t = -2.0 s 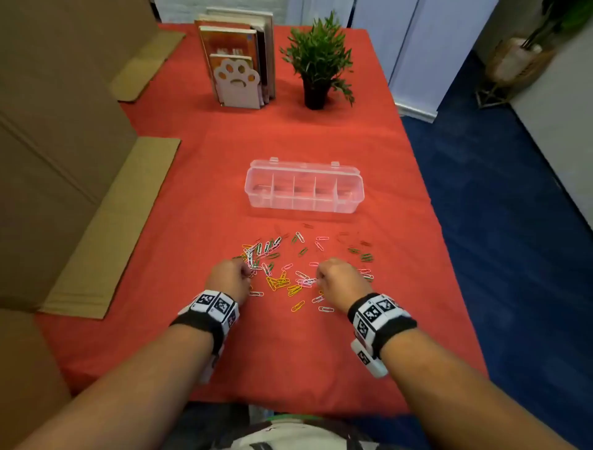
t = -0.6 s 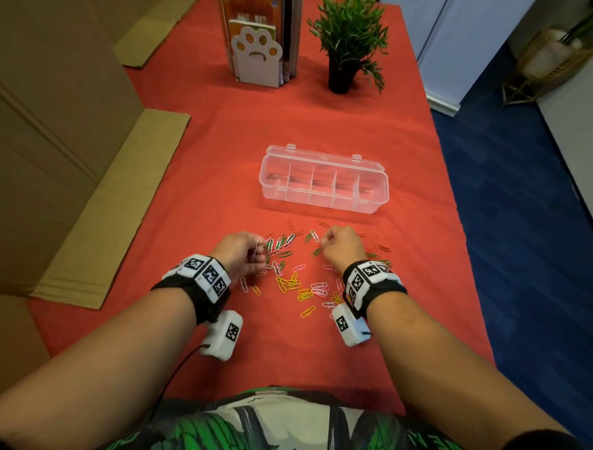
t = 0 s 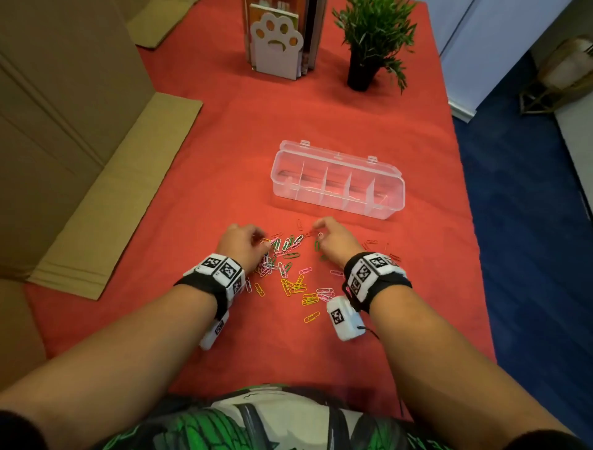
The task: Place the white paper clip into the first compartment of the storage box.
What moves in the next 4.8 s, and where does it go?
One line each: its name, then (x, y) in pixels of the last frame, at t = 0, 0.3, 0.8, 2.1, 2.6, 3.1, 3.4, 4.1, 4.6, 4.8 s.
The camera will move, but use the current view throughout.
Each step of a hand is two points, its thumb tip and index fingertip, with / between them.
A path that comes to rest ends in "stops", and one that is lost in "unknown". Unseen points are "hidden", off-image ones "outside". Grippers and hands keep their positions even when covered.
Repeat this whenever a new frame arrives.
bunch of white paper clips: hidden (319, 252) (312, 251) (322, 249) (326, 253) (330, 258) (314, 252) hidden hidden hidden
left hand: (269, 243)/(265, 237) (250, 242)/(253, 243) (260, 257)/(259, 251) (273, 238)/(271, 241) (265, 250)/(266, 246) (280, 240)/(277, 239) (255, 231)/(255, 227) (242, 270)/(248, 257) (249, 239)/(244, 238) (245, 239)/(247, 236)
right hand: (325, 238)/(313, 232) (317, 246)/(305, 237) (323, 248)/(312, 246) (318, 233)/(315, 238) (285, 245)/(289, 233) (324, 253)/(330, 249) (317, 256)/(323, 252) (293, 276)/(282, 276) (298, 264)/(297, 253) (303, 265)/(300, 253)

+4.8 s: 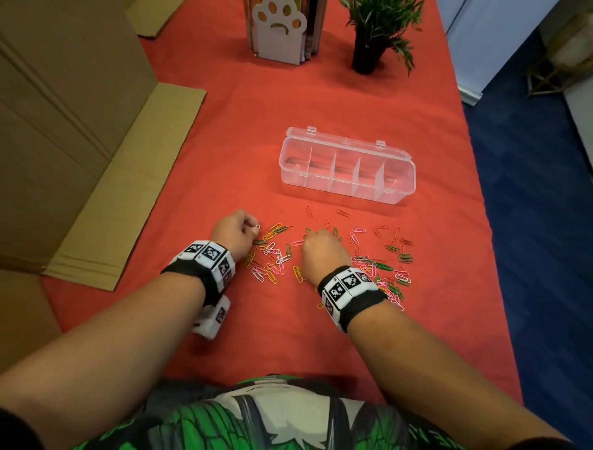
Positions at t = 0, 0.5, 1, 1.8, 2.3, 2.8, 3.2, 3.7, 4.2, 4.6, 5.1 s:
bunch of white paper clips: hidden hidden (315, 253) (325, 252) (331, 252) hidden hidden hidden (334, 247) hidden hidden
white paper clip: hidden hidden hidden (232, 364) (232, 364) (232, 364) (232, 364) (232, 364) (232, 364) (232, 364) (246, 329)
left hand: (256, 227)/(257, 225) (264, 225)/(271, 235) (270, 247)/(268, 244) (259, 232)/(271, 227) (266, 228)/(270, 228) (268, 245)/(271, 228) (252, 230)/(265, 223) (285, 238)/(278, 234) (271, 229)/(281, 228) (253, 219)/(251, 237) (249, 220)/(246, 237)
right hand: (315, 252)/(312, 240) (324, 253)/(319, 243) (303, 237)/(302, 241) (311, 251)/(309, 248) (321, 241)/(313, 236) (314, 257)/(307, 251) (313, 252)/(307, 246) (318, 245)/(315, 248) (331, 235)/(323, 234) (268, 307)/(255, 304) (261, 333)/(240, 335)

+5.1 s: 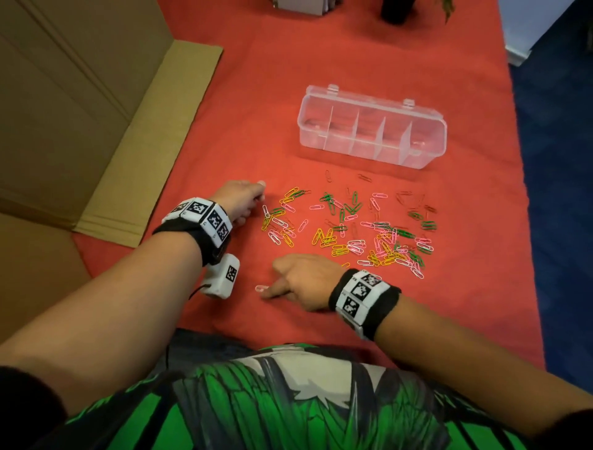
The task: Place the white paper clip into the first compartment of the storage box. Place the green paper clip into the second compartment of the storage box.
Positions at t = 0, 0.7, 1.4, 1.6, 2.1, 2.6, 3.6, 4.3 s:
bunch of white paper clips: hidden hidden (266, 214) (262, 215) hidden hidden (310, 142) (313, 132)
bunch of white paper clips: hidden hidden (337, 213) (330, 219) hidden hidden (395, 215) (354, 120)
left hand: (266, 182)/(262, 198) (276, 243)/(277, 237) (273, 195)/(283, 191) (272, 197)/(280, 196) (261, 191)/(254, 206) (274, 203)/(267, 210) (323, 127)/(333, 126) (278, 168)/(277, 154)
right hand: (277, 293)/(256, 294) (328, 223)/(330, 215) (331, 203)/(322, 197) (310, 204)/(309, 204) (289, 218)/(283, 213) (311, 219)/(305, 221) (393, 215)/(382, 200) (357, 119)/(343, 120)

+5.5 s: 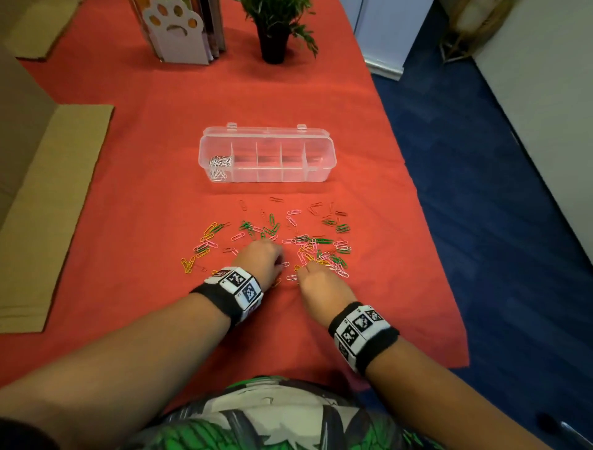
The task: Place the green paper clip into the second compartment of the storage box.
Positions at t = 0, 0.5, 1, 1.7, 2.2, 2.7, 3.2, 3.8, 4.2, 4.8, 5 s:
small bunch of white paper clips: hidden hidden hidden hidden hidden hidden (280, 263) hidden hidden (319, 265) (319, 262)
small bunch of white paper clips: hidden (359, 250) hidden hidden (356, 261) hidden hidden (354, 257) (361, 261) (372, 266) (372, 265)
left hand: (282, 264)/(281, 260) (270, 246)/(274, 244) (257, 238)/(270, 232) (276, 244)/(278, 244) (283, 249)/(280, 253) (278, 258)/(281, 256) (279, 250)/(282, 250) (301, 268)/(294, 266) (296, 266)/(292, 269) (326, 260)/(337, 252) (324, 254)/(333, 254)
right hand: (310, 284)/(301, 278) (349, 242)/(346, 241) (340, 248)/(342, 244) (350, 257)/(346, 250) (348, 253)/(348, 256) (339, 264)/(331, 269) (332, 261)/(314, 253) (349, 249)/(344, 245) (339, 277)/(348, 269) (362, 255)/(356, 247) (365, 253)/(364, 250)

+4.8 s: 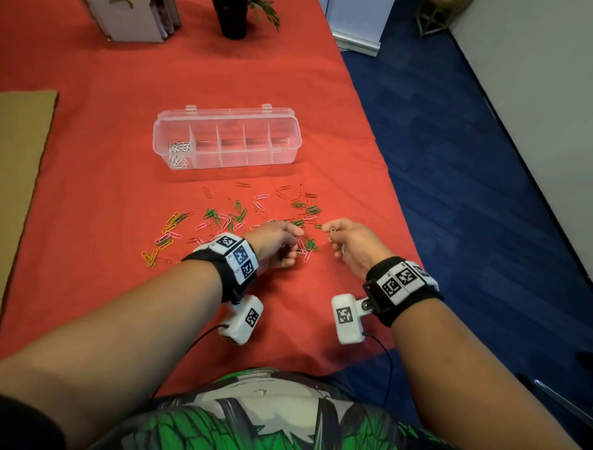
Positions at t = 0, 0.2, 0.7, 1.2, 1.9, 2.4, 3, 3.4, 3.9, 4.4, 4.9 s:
small bunch of white paper clips: (286, 249) (287, 246) hidden hidden hidden (201, 180) hidden hidden hidden hidden hidden
small bunch of white paper clips: (340, 247) (340, 245) hidden hidden hidden (279, 210) (236, 163) (180, 122) hidden hidden hidden
left hand: (294, 243)/(303, 235) (291, 237)/(300, 238) (272, 241)/(278, 239) (297, 247)/(295, 248) (296, 244)/(290, 249) (192, 175)/(200, 170) (163, 113)/(169, 110) (141, 178)/(140, 163) (180, 223)/(182, 219) (193, 233)/(207, 217) (212, 222)/(206, 217)
right hand: (331, 236)/(323, 228) (333, 234)/(331, 231) (322, 236)/(313, 238) (331, 230)/(323, 229) (327, 240)/(323, 243) (271, 203)/(257, 192) (248, 164)/(229, 157) (189, 122)/(166, 116) (223, 174)/(212, 180) (270, 228)/(254, 222) (254, 225)/(256, 223)

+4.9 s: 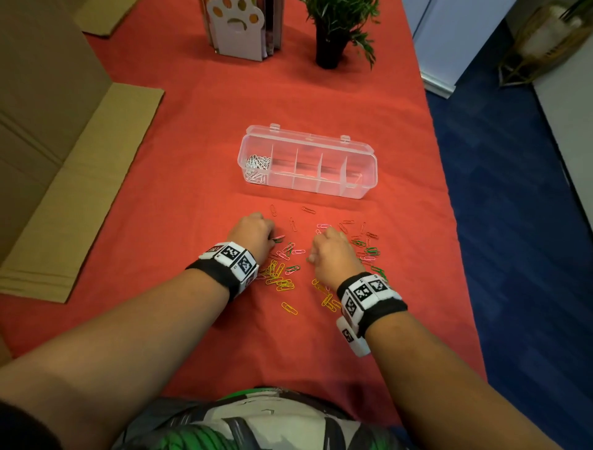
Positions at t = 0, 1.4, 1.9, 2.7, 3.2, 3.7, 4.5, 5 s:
bunch of green paper clips: hidden hidden hidden hidden (236, 229) (221, 244) (227, 237) (230, 232)
left hand: (273, 242)/(268, 235) (248, 224)/(262, 228) (261, 238)/(261, 236) (247, 224)/(245, 224) (238, 219)/(236, 223) (230, 222)/(236, 227) (267, 237)/(270, 229) (232, 224)/(233, 220)
right hand: (313, 255)/(315, 253) (327, 254)/(324, 258) (326, 243)/(322, 244) (323, 243)/(322, 232) (314, 232)/(307, 233) (320, 245)/(310, 247) (315, 251)/(315, 245) (299, 240)/(299, 228)

